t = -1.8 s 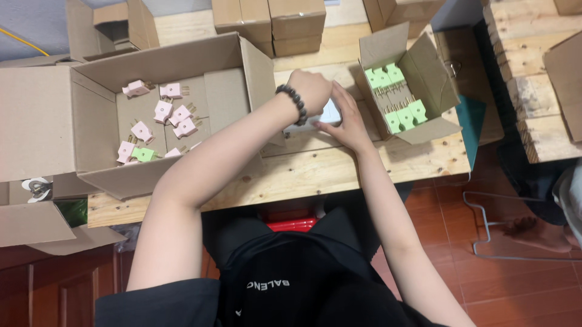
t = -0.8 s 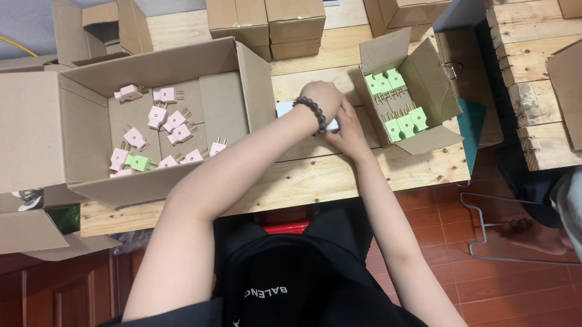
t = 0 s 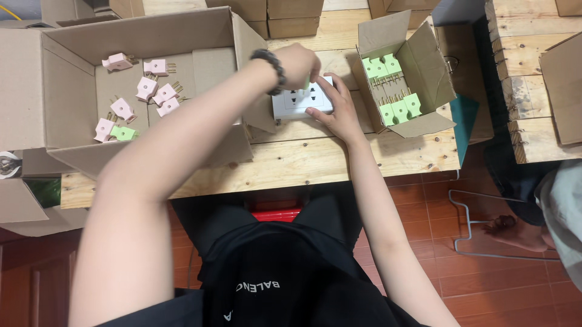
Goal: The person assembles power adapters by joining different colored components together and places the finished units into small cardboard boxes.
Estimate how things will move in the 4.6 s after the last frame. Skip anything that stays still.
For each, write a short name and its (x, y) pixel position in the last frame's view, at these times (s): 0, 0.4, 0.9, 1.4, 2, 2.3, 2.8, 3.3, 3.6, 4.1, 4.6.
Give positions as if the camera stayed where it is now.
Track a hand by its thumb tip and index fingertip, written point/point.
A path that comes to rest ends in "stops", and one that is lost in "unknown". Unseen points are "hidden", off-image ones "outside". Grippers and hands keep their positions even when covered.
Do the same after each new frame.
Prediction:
green plug adapter: (305, 84) hidden hidden hidden (339, 33) (399, 60) (390, 61) (382, 62) stops
left hand: (296, 78)/(305, 88) (294, 101)/(291, 87) (298, 94)/(299, 96) (294, 100)/(297, 94) (329, 52)/(340, 35) (391, 73)/(399, 55) (384, 63)/(383, 73) (381, 56)/(377, 65) (264, 27)/(270, 33) (163, 106)/(161, 103) (173, 108)/(168, 110)

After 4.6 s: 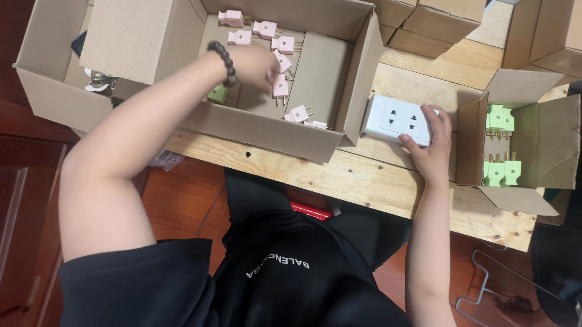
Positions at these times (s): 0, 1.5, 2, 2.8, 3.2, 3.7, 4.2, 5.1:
green plug adapter: (217, 94) (271, 108) (285, 89) (516, 132) (500, 128) (496, 118) (504, 126) (491, 119)
left hand: (272, 88)/(267, 88) (267, 101)/(282, 105) (276, 88)/(278, 83) (486, 148)/(512, 108) (490, 113)/(530, 95) (496, 142)/(538, 89) (503, 133)/(544, 87) (482, 134)/(511, 82)
right hand: (399, 135)/(417, 109) (397, 137)/(420, 110) (399, 137)/(432, 108) (505, 161)/(534, 117) (477, 153)/(515, 128) (474, 139)/(516, 104) (469, 121)/(509, 92) (489, 150)/(513, 122)

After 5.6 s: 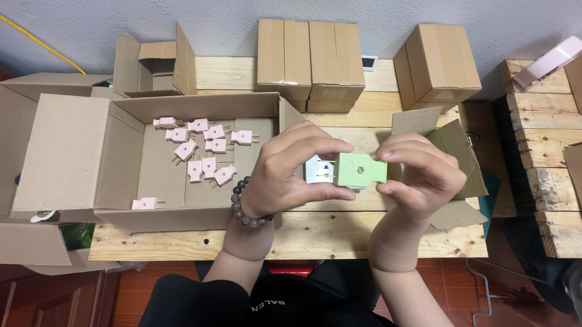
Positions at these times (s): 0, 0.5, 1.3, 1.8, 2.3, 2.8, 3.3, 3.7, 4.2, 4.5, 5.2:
green plug adapter: (361, 170) (352, 173) (367, 165) (366, 161) (363, 166) (356, 161) (360, 174) (360, 171) (367, 159) (369, 165) (370, 154)
left hand: (354, 193)/(351, 149) (363, 193)/(359, 154) (348, 170)/(353, 148) (344, 163)/(346, 148) (357, 179)/(356, 166) (355, 176)/(353, 136) (348, 181)/(343, 152) (357, 168)/(363, 148) (343, 171)/(349, 137) (351, 186)/(348, 148) (349, 162)/(358, 137)
right hand: (369, 187)/(381, 160) (346, 168)/(348, 145) (371, 179)/(391, 163) (369, 170)/(385, 159) (357, 155)/(366, 144) (367, 159)/(369, 143) (365, 188)/(383, 162) (349, 193)/(370, 178) (367, 171)/(388, 150) (372, 184)/(383, 157) (406, 160)/(385, 158)

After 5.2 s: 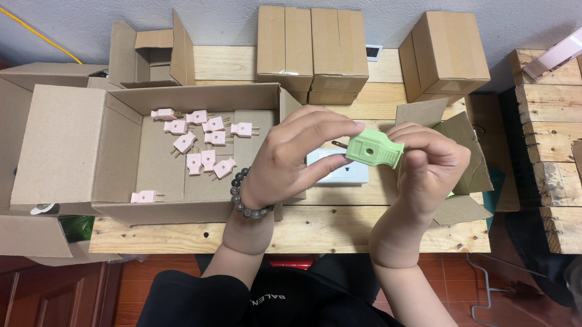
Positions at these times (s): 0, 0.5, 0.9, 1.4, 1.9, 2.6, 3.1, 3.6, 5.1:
green plug adapter: (374, 149) (372, 146) (337, 136) (344, 155) (337, 152) (326, 146) hidden hidden (431, 128)
left hand: (352, 158)/(362, 131) (351, 167)/(356, 123) (341, 151)/(343, 123) (342, 162)/(338, 149) (342, 163)/(350, 151) (326, 153)/(332, 152) (325, 148)/(332, 149) (326, 165)/(328, 148) (334, 234)/(341, 216)
right hand: (411, 156)/(390, 153) (402, 144)/(383, 150) (336, 157)/(343, 152) (333, 180)/(352, 140) (336, 175)/(353, 143) (338, 177)/(354, 144) (340, 176)/(355, 142) (337, 180)/(355, 144) (427, 142)/(434, 134)

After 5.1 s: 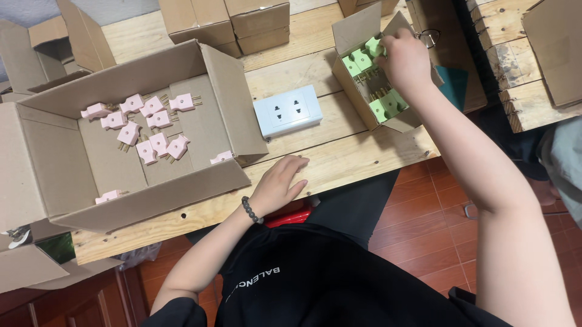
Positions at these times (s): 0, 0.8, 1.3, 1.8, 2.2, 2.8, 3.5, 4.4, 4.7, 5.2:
small cardboard box of green plugs: (382, 77) (382, 77) (380, 80) (379, 104) (385, 141) (382, 133) (375, 151) (330, 192) (364, 68) (385, 60)
left hand: (304, 181)/(306, 162) (302, 169)/(305, 160) (312, 144)/(311, 124) (312, 155)/(312, 132) (334, 185)/(329, 147) (348, 155)/(350, 131) (345, 185)/(356, 155) (285, 216)/(273, 178) (261, 191)/(246, 163) (255, 190)/(248, 172)
right hand: (375, 64)/(379, 53) (387, 86)/(397, 57) (358, 136)/(435, 111) (384, 152)/(406, 124) (398, 180)/(433, 140) (405, 163)/(404, 145) (380, 197)/(394, 149) (359, 216)/(374, 182) (384, 104)/(382, 110) (404, 76)/(398, 87)

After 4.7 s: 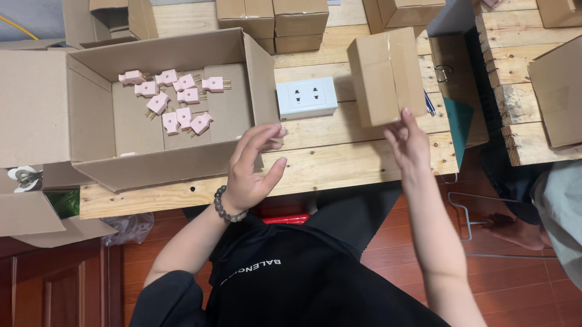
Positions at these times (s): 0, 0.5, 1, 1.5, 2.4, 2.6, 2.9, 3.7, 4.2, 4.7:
small cardboard box of green plugs: (387, 77) (406, 76) (406, 72) (404, 72) (401, 65) stops
empty small cardboard box: (110, 20) (110, 20) (110, 20) (110, 20) (116, 30) (111, 26) (83, 20) (366, 144) (367, 147) (372, 148)
left hand: (284, 159)/(277, 130) (277, 160)/(274, 142) (281, 161)/(284, 151) (282, 160)/(288, 154) (140, 16)/(129, 14) (153, 23)/(140, 48) (120, 11)/(125, 22) (347, 179)/(342, 173) (359, 173)/(360, 141) (344, 183)/(353, 155)
right hand: (402, 112)/(397, 120) (421, 93)/(413, 105) (420, 88)/(417, 99) (420, 87)/(415, 98) (366, 147)/(361, 167) (350, 159)/(352, 174) (351, 160)/(353, 175) (469, 158)/(458, 164) (374, 157)/(374, 139) (405, 182)/(402, 119)

